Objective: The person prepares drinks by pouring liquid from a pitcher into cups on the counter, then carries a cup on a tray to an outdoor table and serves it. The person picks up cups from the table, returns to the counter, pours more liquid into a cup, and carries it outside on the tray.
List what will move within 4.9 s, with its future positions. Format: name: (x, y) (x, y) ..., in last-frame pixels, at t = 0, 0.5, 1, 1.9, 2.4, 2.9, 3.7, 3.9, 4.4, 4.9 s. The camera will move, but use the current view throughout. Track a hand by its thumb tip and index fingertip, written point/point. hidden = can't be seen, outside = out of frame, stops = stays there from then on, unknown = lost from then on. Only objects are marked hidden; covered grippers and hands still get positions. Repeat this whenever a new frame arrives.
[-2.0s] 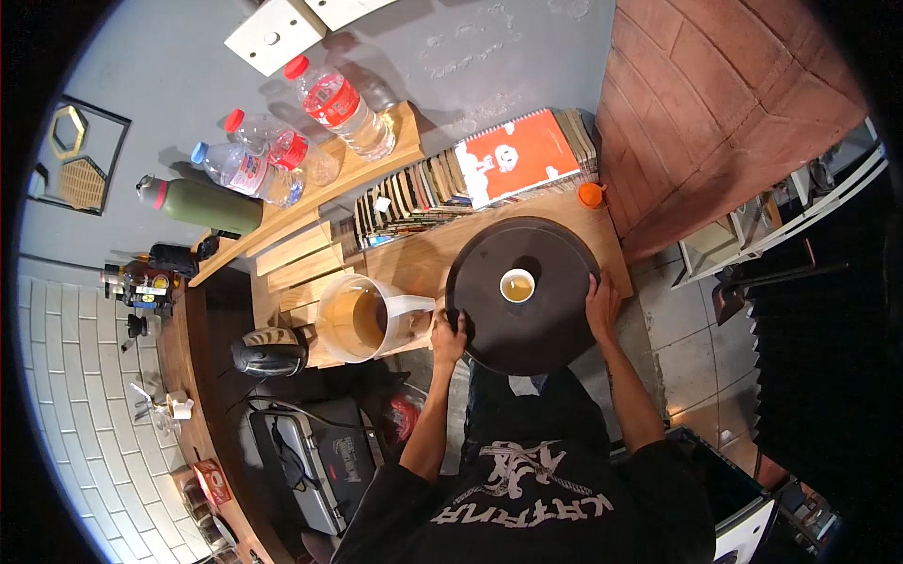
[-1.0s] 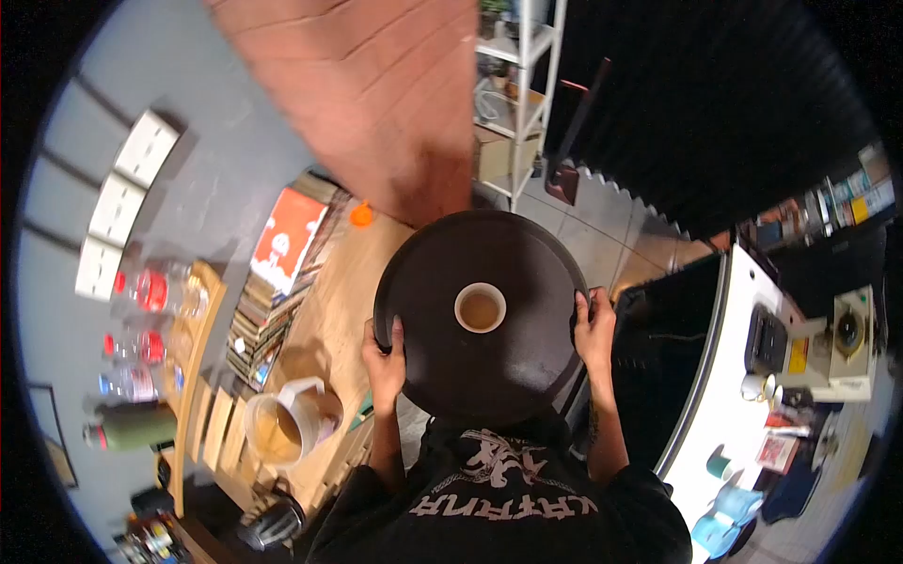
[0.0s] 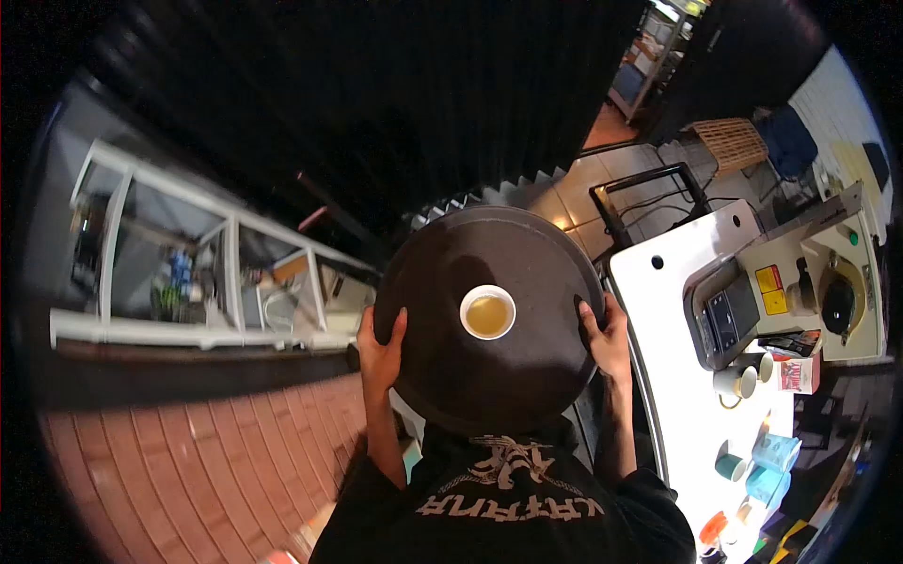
round dark serving tray: (488, 319) (522, 141) (607, 96) (720, 111) (763, 129) (797, 160) (828, 179) (829, 184) (841, 184) (839, 176)
teal cup with white interior: (488, 312) (525, 137) (608, 92) (721, 111) (765, 129) (797, 158) (829, 180) (830, 184) (841, 184) (840, 176)
left hand: (404, 311)/(396, 306) (462, 108)/(454, 110) (574, 59)/(566, 60) (722, 77)/(718, 77) (761, 107)/(758, 106) (794, 134)/(790, 134) (825, 158)/(820, 156) (828, 161)/(824, 160) (835, 164)/(831, 162) (833, 154)/(830, 157)
right hand: (585, 302)/(589, 293) (597, 168)/(600, 178) (662, 136)/(656, 148) (732, 160)/(727, 175) (777, 164)/(772, 169) (808, 194)/(803, 199) (839, 209)/(835, 211) (838, 215)/(835, 223) (852, 209)/(849, 210) (850, 198)/(847, 199)

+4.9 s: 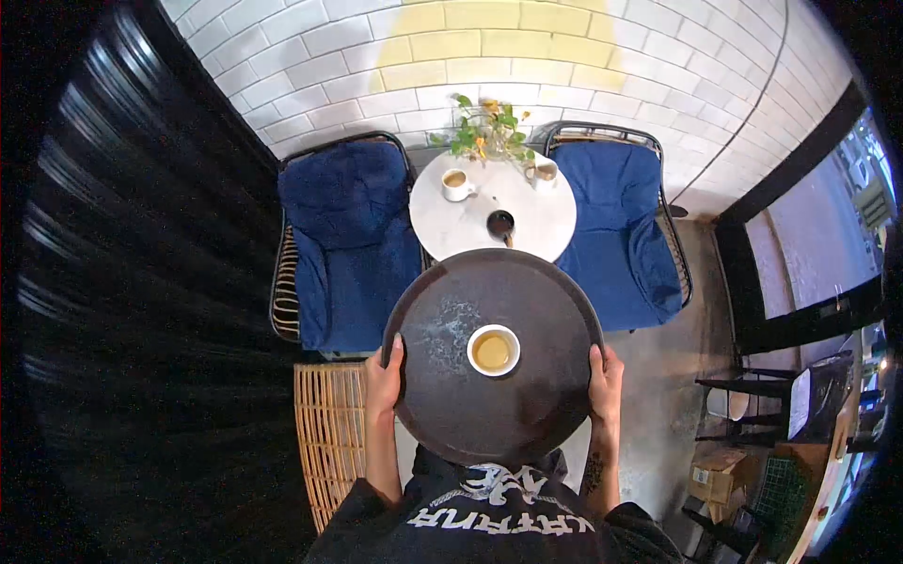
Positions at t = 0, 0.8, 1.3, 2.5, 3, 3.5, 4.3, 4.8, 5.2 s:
round dark serving tray: (492, 357) (410, 227) (399, 229) (428, 239) (427, 224) (400, 245) (392, 267) (413, 239) (425, 239)
teal cup with white interior: (492, 350) (394, 238) (387, 245) (411, 250) (418, 230) (417, 174) (461, 185) (463, 176) (463, 176)
white mug with white handle: (456, 183) (456, 183) (454, 186) (528, 200) (523, 194) (523, 194) (523, 194) (528, 199) (536, 204)
left hand: (397, 336)/(407, 342) (335, 240)/(338, 253) (337, 251)/(342, 269) (360, 255)/(362, 269) (366, 251)/(375, 263) (349, 276)/(361, 286) (344, 305)/(353, 310) (357, 258)/(362, 275) (364, 251)/(366, 268)
right hand: (595, 348)/(585, 346) (482, 184)/(481, 188) (447, 199)/(456, 170) (521, 207)/(540, 183) (427, 182)/(412, 150) (417, 187)/(408, 166) (452, 192)/(461, 173) (527, 213)/(539, 181) (529, 219)/(542, 192)

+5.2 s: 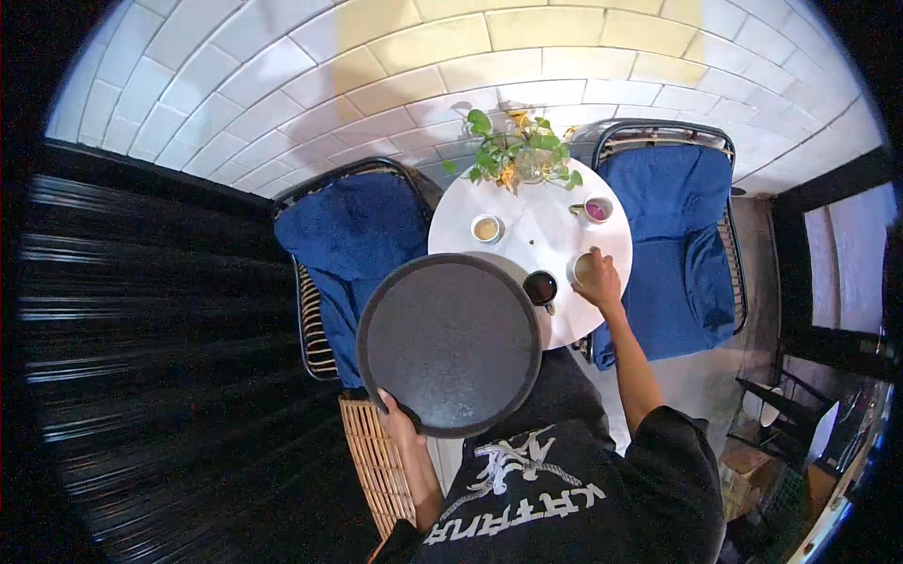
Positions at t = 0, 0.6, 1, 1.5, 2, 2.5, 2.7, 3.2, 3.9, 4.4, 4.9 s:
round dark serving tray: (449, 345) (593, 405) (673, 471) (732, 491) (777, 460) (805, 409) (795, 407) (769, 425) (761, 424) (757, 420) (790, 422)
white mug with white handle: (584, 269) (626, 434) (684, 509) (741, 513) (787, 474) (802, 476) (793, 461) (770, 428) (777, 424) (783, 439) (791, 458)
left hand: (381, 388)/(388, 387) (520, 393)/(522, 389) (652, 439)/(640, 437) (743, 459)/(732, 453) (792, 424)/(780, 423) (819, 379)/(809, 374) (807, 382)/(794, 381) (775, 405)/(764, 411) (764, 406)/(758, 413) (763, 400)/(750, 398) (799, 397)/(792, 396)
right hand: (575, 286)/(593, 249) (611, 443)/(651, 416) (663, 511)/(706, 503) (731, 527)/(724, 526) (779, 487)/(771, 487) (798, 485)/(793, 483) (789, 469)/(784, 469) (772, 429)/(768, 429) (771, 430)/(769, 431) (775, 428)/(772, 429) (789, 465)/(784, 464)

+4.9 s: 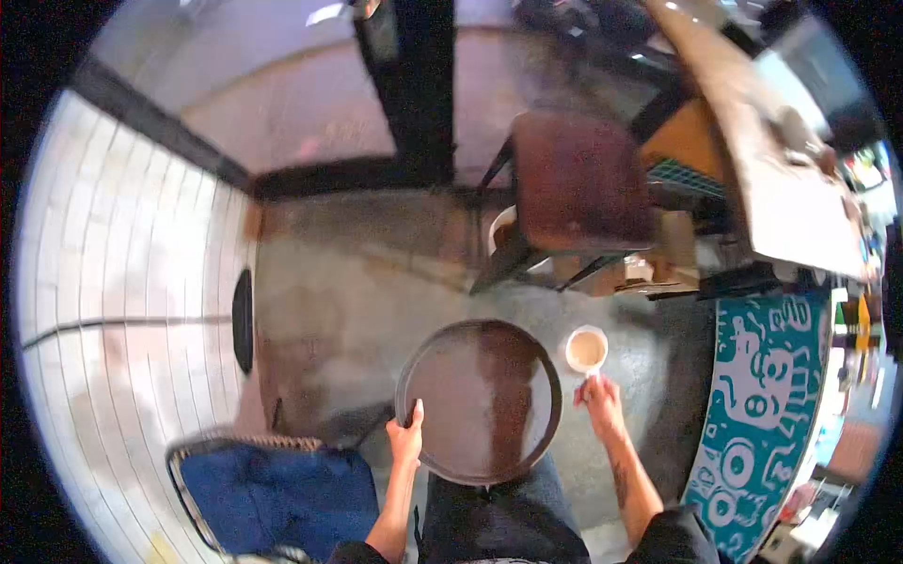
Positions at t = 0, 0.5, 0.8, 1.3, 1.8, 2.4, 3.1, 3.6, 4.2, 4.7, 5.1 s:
round dark serving tray: (478, 402) (650, 501) outside outside outside outside outside outside (764, 557) (791, 524) (809, 494)
white mug with white handle: (587, 350) (662, 520) outside outside outside outside outside outside (764, 560) (791, 528) (809, 496)
left hand: (419, 401)/(420, 409) (629, 473)/(570, 449) (675, 550)/(659, 531) outside outside outside outside outside (776, 548)/(771, 550) (801, 515)/(796, 518) (811, 489)/(807, 493)
right hand: (594, 377)/(583, 392) (649, 546)/(629, 556) outside outside outside outside outside outside outside (791, 534)/(788, 533) (812, 497)/(810, 497)

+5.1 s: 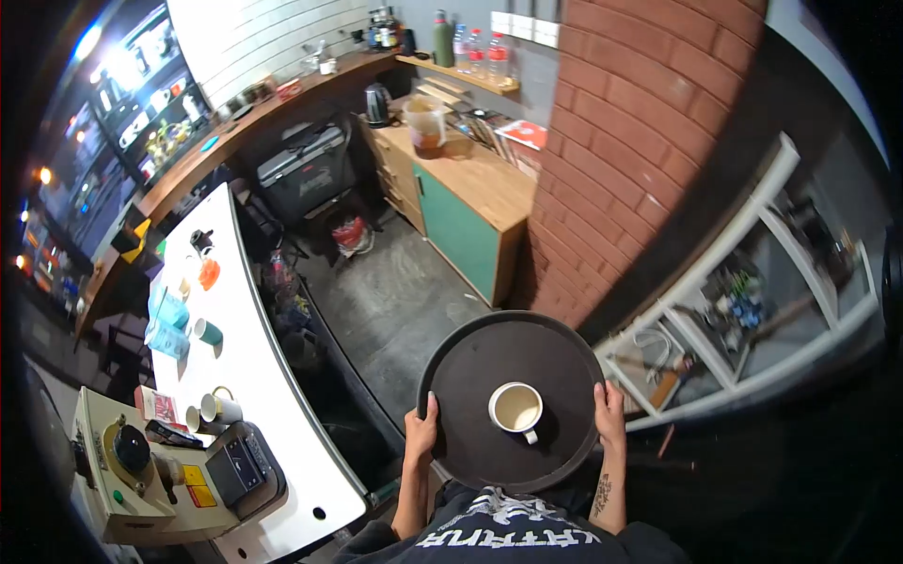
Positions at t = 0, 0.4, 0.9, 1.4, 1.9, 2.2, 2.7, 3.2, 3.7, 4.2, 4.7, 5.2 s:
round dark serving tray: (511, 402) (477, 281) (450, 203) (458, 192) (478, 190) (479, 183) (476, 184) (476, 184) hidden hidden hidden hidden
white mug with white handle: (515, 407) (478, 268) (449, 187) (457, 178) (474, 160) (475, 160) (462, 158) (329, 186) (226, 326) (209, 341) (200, 340) (199, 342)
left hand: (433, 395)/(441, 414) (404, 285)/(420, 299) (399, 198)/(408, 212) (416, 185)/(421, 199) (437, 185)/(438, 210) (438, 178)/(440, 202) (400, 183)/(406, 196) (296, 264)/(304, 268) (257, 363)/(254, 368) (191, 392)/(181, 424) (193, 402)/(188, 431) (188, 398)/(183, 425)
right hand: (595, 386)/(592, 391) (542, 261)/(542, 253) (500, 205)/(506, 204) (497, 197)/(505, 196) (479, 182)/(480, 183) (478, 181)/(477, 183) (467, 175)/(467, 178) (343, 198)/(344, 203) (249, 328)/(256, 326) (232, 339)/(236, 328) (225, 338)/(225, 325) (224, 340)/(225, 324)

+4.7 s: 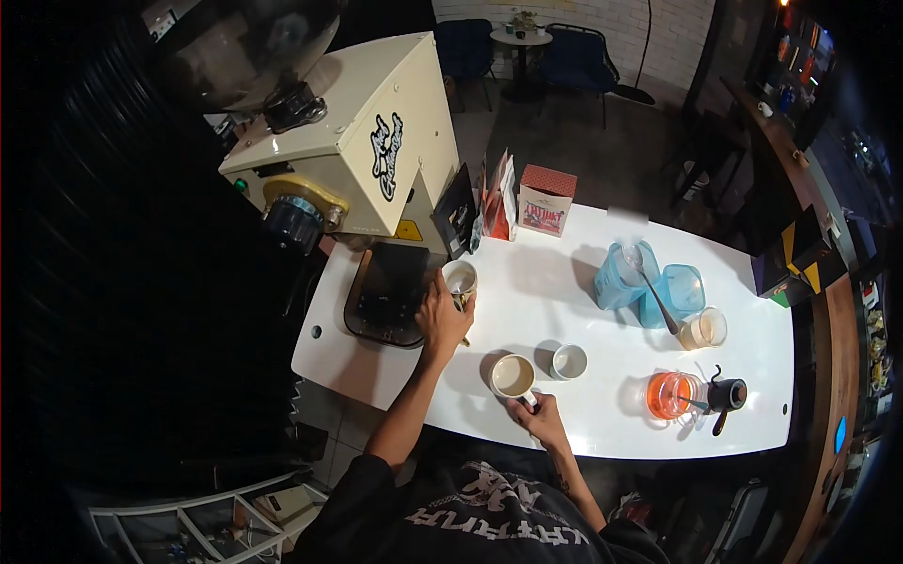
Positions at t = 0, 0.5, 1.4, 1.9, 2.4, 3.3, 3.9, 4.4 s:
white mug with white handle: (512, 376) (512, 373) (495, 344) (462, 293) (468, 276) stops
white mug with gold handle: (454, 310) (460, 299) (528, 254) stops
white mug with gold handle: (459, 279) (485, 274) (561, 265) stops
teal cup with white interior: (567, 362) (567, 362) (567, 362) (567, 362) (567, 362) (567, 362) (565, 364) (561, 390)
left hand: (474, 297)/(437, 268) (490, 289)/(466, 258) (548, 278)/(548, 232) (427, 324)/(429, 307) (466, 321)/(471, 307) (475, 324)/(472, 316) (569, 387)/(568, 342) (567, 400)/(571, 384)
right hand: (510, 401)/(527, 414) (508, 399)/(527, 414) (505, 363)/(490, 386) (473, 308)/(454, 330) (484, 330)/(495, 322) (568, 398)/(576, 393) (576, 399)/(586, 388) (602, 447)/(599, 446)

